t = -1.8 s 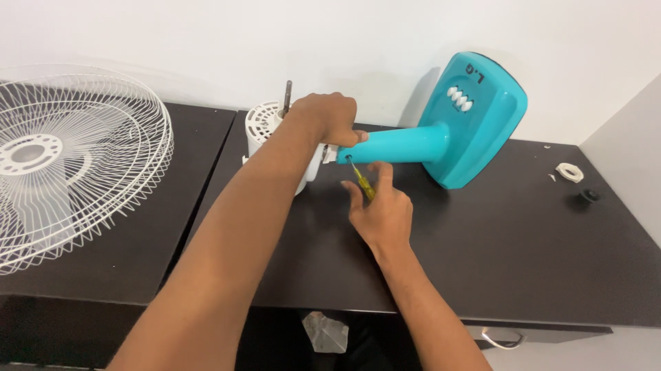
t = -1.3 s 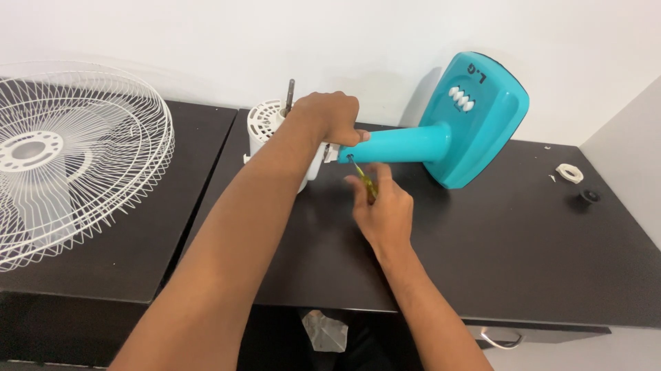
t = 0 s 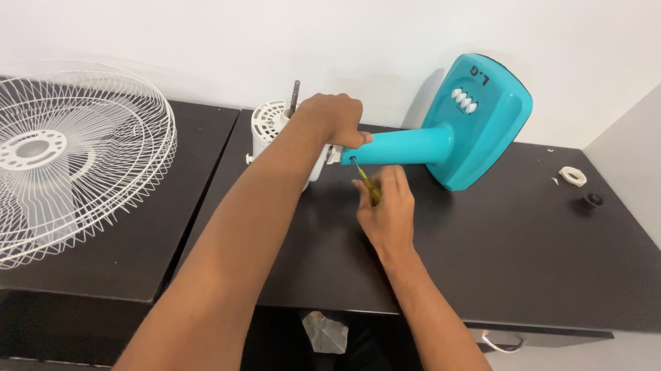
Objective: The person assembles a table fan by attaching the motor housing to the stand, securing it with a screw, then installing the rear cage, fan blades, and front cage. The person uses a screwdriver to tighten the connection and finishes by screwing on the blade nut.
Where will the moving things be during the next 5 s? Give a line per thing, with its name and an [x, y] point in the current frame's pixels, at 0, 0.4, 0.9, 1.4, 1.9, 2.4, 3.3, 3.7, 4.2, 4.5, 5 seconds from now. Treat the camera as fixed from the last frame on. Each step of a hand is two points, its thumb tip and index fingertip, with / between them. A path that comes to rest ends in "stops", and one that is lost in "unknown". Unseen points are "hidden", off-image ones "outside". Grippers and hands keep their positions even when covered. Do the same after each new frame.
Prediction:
right hand: [356, 179]/[375, 181] [358, 177]/[378, 168] [359, 175]/[373, 184] [355, 178]/[370, 185] [355, 181]/[372, 183] [352, 181]/[371, 174] [360, 174]/[369, 181] [363, 171]/[361, 189] [361, 171]/[362, 183] [356, 180]/[366, 180] [371, 171]/[365, 187]

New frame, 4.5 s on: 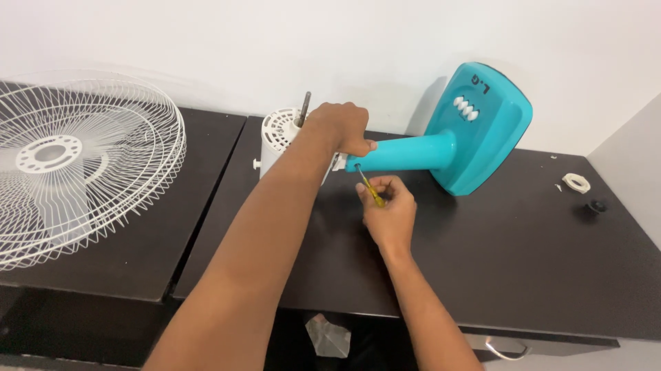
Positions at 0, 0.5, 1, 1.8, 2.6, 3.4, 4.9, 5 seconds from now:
teal fan stand with white motor housing: [408, 154] [409, 153] [409, 154] [411, 155] [410, 154] [405, 157] [399, 174] [399, 172]
yellow-handled screwdriver: [373, 192] [373, 194] [370, 188] [369, 188] [369, 189] [379, 202] [418, 197] [417, 197]
left hand: [370, 151]/[348, 138] [370, 151]/[351, 138] [370, 153]/[352, 139] [372, 154]/[353, 141] [372, 154]/[353, 144] [366, 178]/[354, 151] [340, 183]/[334, 161] [325, 160]/[324, 145]
right hand: [361, 185]/[371, 186] [375, 177]/[370, 192] [368, 180]/[370, 193] [368, 180]/[368, 195] [368, 180]/[369, 194] [368, 195]/[385, 207] [408, 189]/[397, 189] [408, 190]/[397, 188]

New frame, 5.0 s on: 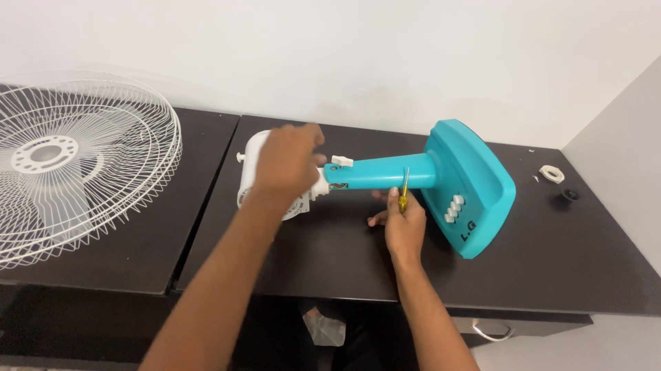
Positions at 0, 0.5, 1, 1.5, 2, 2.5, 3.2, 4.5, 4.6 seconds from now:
teal fan stand with white motor housing: [386, 172] [386, 172] [384, 158] [386, 156] stops
yellow-handled screwdriver: [404, 194] [403, 190] [391, 182] [381, 190] [369, 199] [368, 198] [362, 203] [350, 201] [350, 201]
left hand: [317, 158]/[316, 143] [316, 160]/[323, 160] [311, 152]/[322, 142] [243, 142]/[246, 136] [239, 164]/[243, 156] [239, 158]/[243, 150] [229, 154]/[246, 146] [273, 167]/[264, 139] [270, 158]/[264, 134]
right hand: [395, 186]/[384, 184] [391, 181]/[380, 184] [377, 177]/[378, 172] [359, 192]/[372, 185] [359, 202]/[363, 195] [358, 203]/[364, 195] [366, 189]/[373, 188] [405, 163]/[404, 152] [410, 161]/[405, 150]

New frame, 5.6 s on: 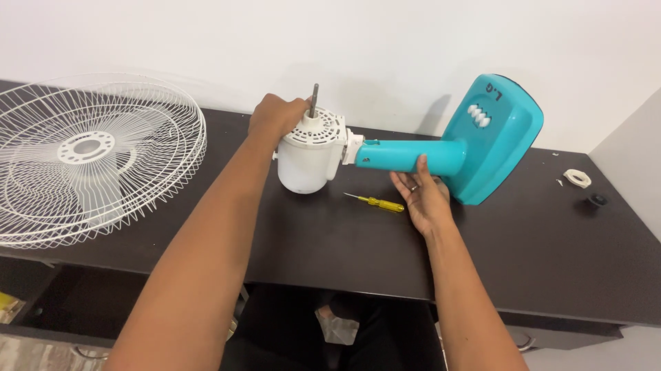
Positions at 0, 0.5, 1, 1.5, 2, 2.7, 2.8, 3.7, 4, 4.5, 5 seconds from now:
white wire rear cage with perforated hub: [86, 146] [86, 146] [86, 146] [75, 145] [85, 139] [142, 22] [180, 6] [312, 86] [309, 95] [315, 114] [318, 117]
left hand: [310, 103]/[291, 122] [303, 88]/[291, 108] [117, 98]/[95, 99] outside outside outside outside [167, 61]/[173, 50] [165, 66]/[173, 60] [183, 79]/[190, 74] [193, 77]/[198, 71]
right hand: [423, 156]/[412, 162] [425, 163]/[423, 167] [351, 161]/[346, 164] [143, 157]/[178, 152] [157, 164]/[180, 160] [242, 89]/[279, 77] [293, 61]/[331, 58] [443, 88]/[438, 113] [446, 116]/[433, 128] [438, 145]/[429, 154] [434, 151]/[426, 167]

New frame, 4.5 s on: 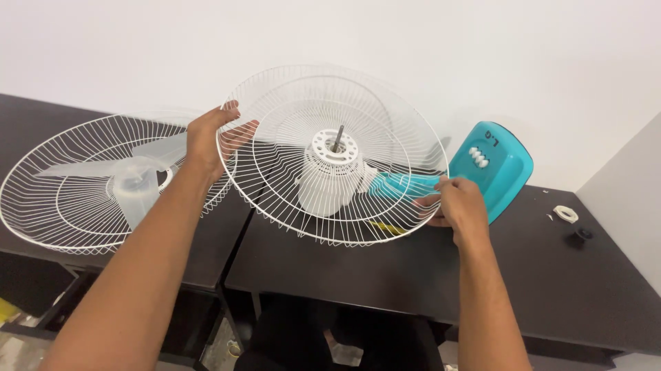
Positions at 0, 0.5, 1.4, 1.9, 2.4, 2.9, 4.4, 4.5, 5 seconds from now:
translucent three-blade fan propeller: [134, 170] [134, 170] [134, 170] [134, 170] [134, 170] [134, 170] [133, 158] [129, 152] [133, 44]
left hand: [232, 111]/[235, 107] [239, 111]/[240, 105] [227, 89]/[241, 108] [232, 101]/[239, 113] [220, 99]/[235, 118] [210, 120]/[213, 129] [124, 165]/[116, 167] [117, 161]/[111, 157] [118, 38]/[118, 34]
right hand: [443, 178]/[434, 185] [440, 183]/[432, 197] [442, 173]/[435, 193] [439, 175]/[432, 196] [453, 172]/[433, 196] [434, 197]/[429, 204] [153, 253]/[151, 216] [151, 246]/[152, 208] [193, 153]/[200, 104]

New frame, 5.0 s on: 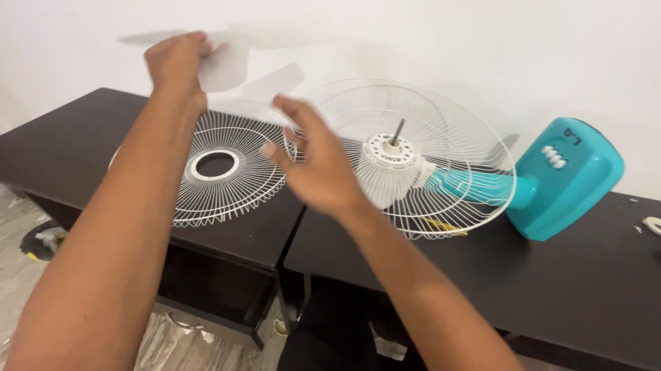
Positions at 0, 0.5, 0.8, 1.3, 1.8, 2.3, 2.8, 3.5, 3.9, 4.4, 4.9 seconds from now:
translucent three-blade fan propeller: [215, 46] [421, 79] [422, 102] [412, 114] [413, 119] [412, 119] [414, 122] [416, 119] [414, 122] [406, 131] [410, 132]
left hand: [204, 41]/[205, 37] [382, 73]/[391, 71] [385, 94]/[391, 95] [381, 113]/[390, 107] [379, 114]/[388, 108] [378, 119]/[387, 111] [380, 119]/[388, 114] [378, 118]/[387, 107] [376, 121]/[385, 111] [370, 134]/[377, 126] [403, 129]/[399, 118]
right hand: [269, 148]/[278, 101] [494, 96]/[504, 98] [490, 103]/[484, 111] [464, 135]/[459, 132] [459, 130]/[451, 132] [457, 131]/[451, 132] [459, 134]/[453, 137] [461, 130]/[448, 134] [458, 138]/[449, 141] [457, 147]/[502, 155] [419, 145]/[423, 132]

